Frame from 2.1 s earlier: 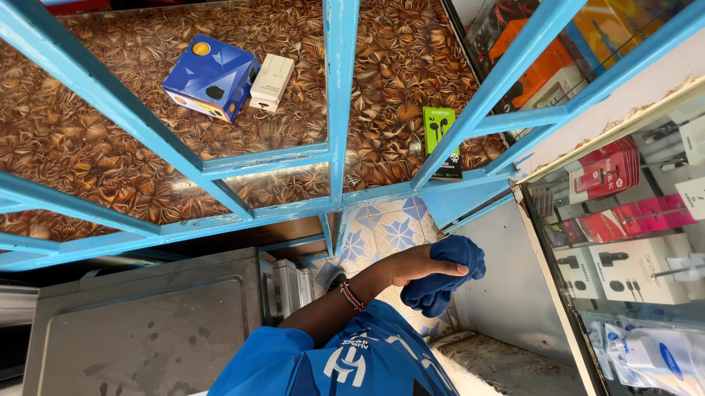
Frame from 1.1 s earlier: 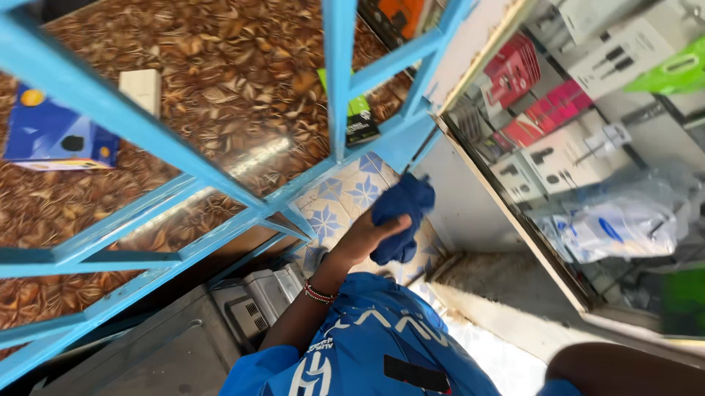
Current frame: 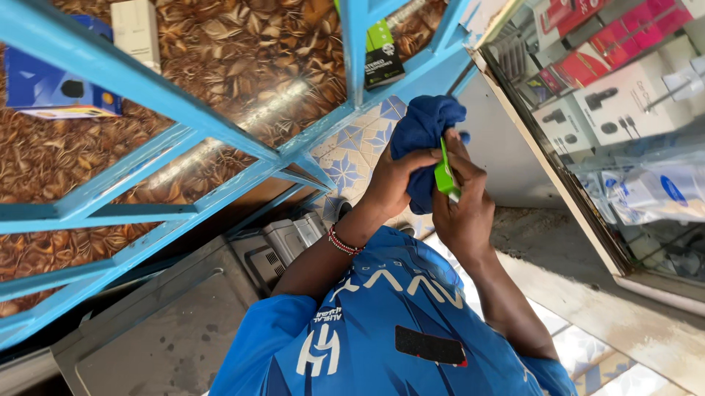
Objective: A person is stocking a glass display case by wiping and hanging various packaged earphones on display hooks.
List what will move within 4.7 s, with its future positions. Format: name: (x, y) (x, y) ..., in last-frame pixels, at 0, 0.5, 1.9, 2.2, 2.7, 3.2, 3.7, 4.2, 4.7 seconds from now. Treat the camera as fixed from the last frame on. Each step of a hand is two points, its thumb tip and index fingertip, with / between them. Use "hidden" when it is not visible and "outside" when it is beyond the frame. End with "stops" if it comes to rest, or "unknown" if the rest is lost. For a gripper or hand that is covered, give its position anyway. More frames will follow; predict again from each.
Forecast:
blue cloth: (424, 143) (412, 247) (439, 199) (467, 202) (505, 222) (445, 189) (423, 176) (416, 179) (432, 170)
green and white earphone box: (446, 174) (449, 176) (330, 139) (293, 37) (391, 29) (377, 31) stops
green and white earphone box: hidden hidden hidden hidden hidden outside outside outside (558, 214)
left hand: (444, 154)/(439, 124) (462, 201)/(463, 153) (333, 156)/(348, 159) (284, 40)/(279, 31) (357, 11)/(332, 24) (437, 178)/(459, 185) (411, 171)/(433, 173) (404, 170)/(427, 175) (421, 194)/(442, 161)
right hand: (442, 174)/(449, 159) (487, 156)/(472, 120) (441, 210)/(448, 191) (478, 207)/(484, 189) (530, 228)/(528, 207) outside outside outside (567, 251)/(577, 241)

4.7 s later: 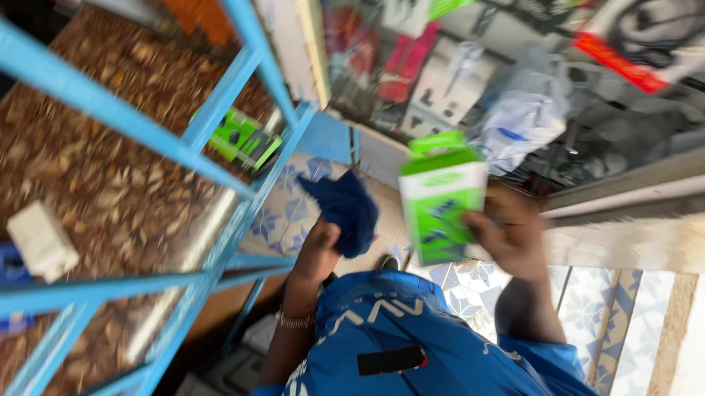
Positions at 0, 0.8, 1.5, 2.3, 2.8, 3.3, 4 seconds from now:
blue cloth: (346, 209) (407, 184) (332, 213) (374, 195) (357, 236) (374, 196) (387, 221)
green and white earphone box: (443, 200) (339, 206) (322, 171) (323, 209) (313, 208) (356, 209) (190, 160)
left hand: (342, 234)/(353, 196) (352, 221)/(340, 173) (302, 173)/(346, 159) (297, 198)/(315, 176) (304, 197)/(297, 184) (373, 236)/(322, 172) (201, 145)/(133, 166)
right hand: (472, 224)/(477, 212) (405, 215)/(415, 171) (337, 277)/(324, 237) (358, 233)/(364, 185) (342, 253)/(339, 218) (391, 203)/(374, 174) (401, 210)/(401, 187)

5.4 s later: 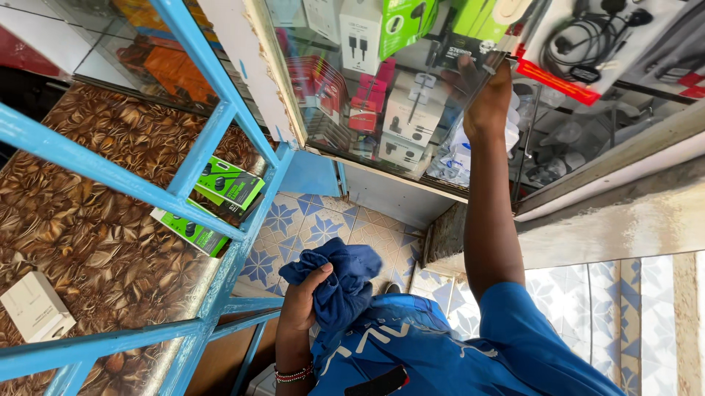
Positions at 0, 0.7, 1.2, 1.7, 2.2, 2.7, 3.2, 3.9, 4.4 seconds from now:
blue cloth: (339, 282) (337, 285) (328, 287) (329, 272) (342, 224) (373, 218) (335, 223) (315, 236) (314, 230)
lime and black Oraimo earphone box: (479, 31) (499, 48) (566, 58) (317, 248) (319, 257) (315, 235) (312, 236) (284, 228) (274, 218)
left hand: (331, 273)/(330, 263) (338, 270)/(341, 256) (329, 272)/(333, 258) (316, 260)/(313, 246) (336, 263)/(320, 222) (324, 253)/(310, 223) (325, 258)/(310, 225) (287, 233)/(306, 215) (269, 240)/(300, 214)
right hand: (466, 61)/(487, 65) (478, 108)/(496, 90) (569, 129)/(607, 105) (377, 253)/(372, 242) (361, 231)/(348, 227) (390, 226)/(394, 209) (353, 249)/(339, 229) (333, 296)/(319, 288) (320, 304)/(301, 280)

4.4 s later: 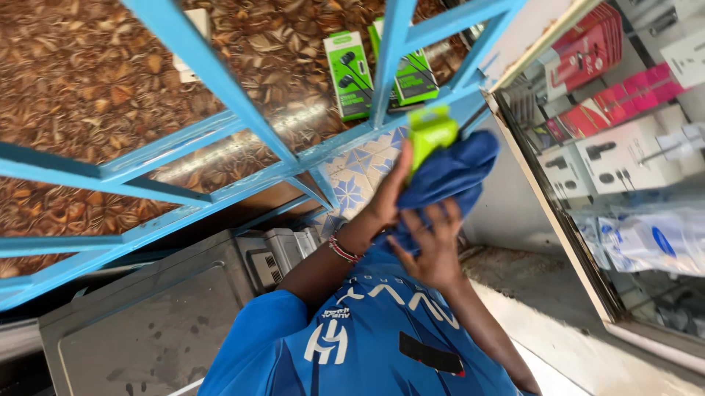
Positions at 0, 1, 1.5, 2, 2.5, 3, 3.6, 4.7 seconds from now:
blue cloth: (452, 181) (470, 240) (454, 250) (487, 231) (438, 211) (426, 217) (430, 223) (478, 215)
lime and black Oraimo earphone box: (430, 141) (321, 110) (349, 60) (353, 68) stops
lime and black Oraimo earphone box: hidden hidden hidden hidden hidden outside outside (449, 218)
left hand: (412, 156)/(452, 157) (332, 113)/(330, 107) (353, 39)/(327, 20) (476, 266)/(483, 207) (414, 235)/(432, 224) (404, 248)/(425, 232) (409, 219)/(435, 218) (456, 244)/(487, 203)
right hand: (396, 241)/(404, 211) (484, 236)/(486, 223) (477, 242)/(477, 234) (530, 272)/(522, 230) outside outside outside (463, 252)/(489, 216)

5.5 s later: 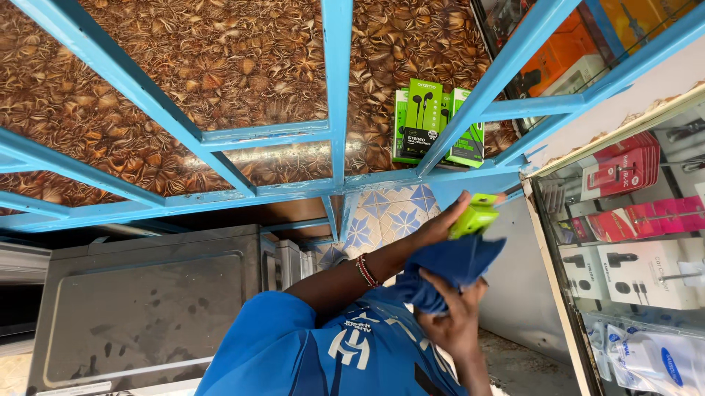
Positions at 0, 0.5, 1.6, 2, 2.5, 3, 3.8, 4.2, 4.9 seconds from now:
blue cloth: (446, 270) (453, 264) (465, 293) (463, 296) (490, 307) (497, 286) (430, 261) (433, 258) (458, 271)
lime and black Oraimo earphone box: (474, 218) (464, 207) (455, 218) (403, 126) (433, 110) (445, 122) stops
left hand: (469, 207)/(499, 226) (450, 196)/(488, 192) (478, 261)/(449, 197) (416, 135)/(379, 104) (427, 103)/(425, 85) (469, 310)/(480, 281) (413, 257)/(419, 239) (415, 257)/(420, 239) (444, 259)/(457, 248)
right hand: (426, 304)/(438, 286) (422, 297)/(454, 270) (445, 292)/(454, 295) (451, 313)/(456, 314) (477, 315)/(485, 317) (514, 314)/(505, 317) outside outside outside

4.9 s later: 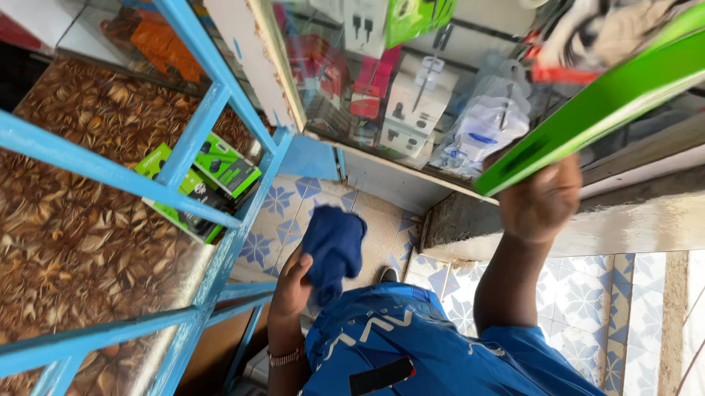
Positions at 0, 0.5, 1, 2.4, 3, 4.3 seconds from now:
blue cloth: (333, 249) (372, 193) (367, 218) (338, 229) (354, 220) (451, 103)
green and white earphone box: (589, 116) (363, 248) (340, 251) (305, 214) (330, 219) (236, 266)
left hand: (311, 260)/(317, 233) (366, 257)/(368, 225) (360, 248)/(350, 206) (276, 220)/(287, 187) (328, 217)/(298, 187) (227, 268)/(173, 243)
right hand: (541, 175)/(539, 154) (391, 222)/(375, 213) (379, 247)/(373, 226) (344, 270)/(338, 218) (356, 255)/(362, 211) (432, 112)/(421, 78)

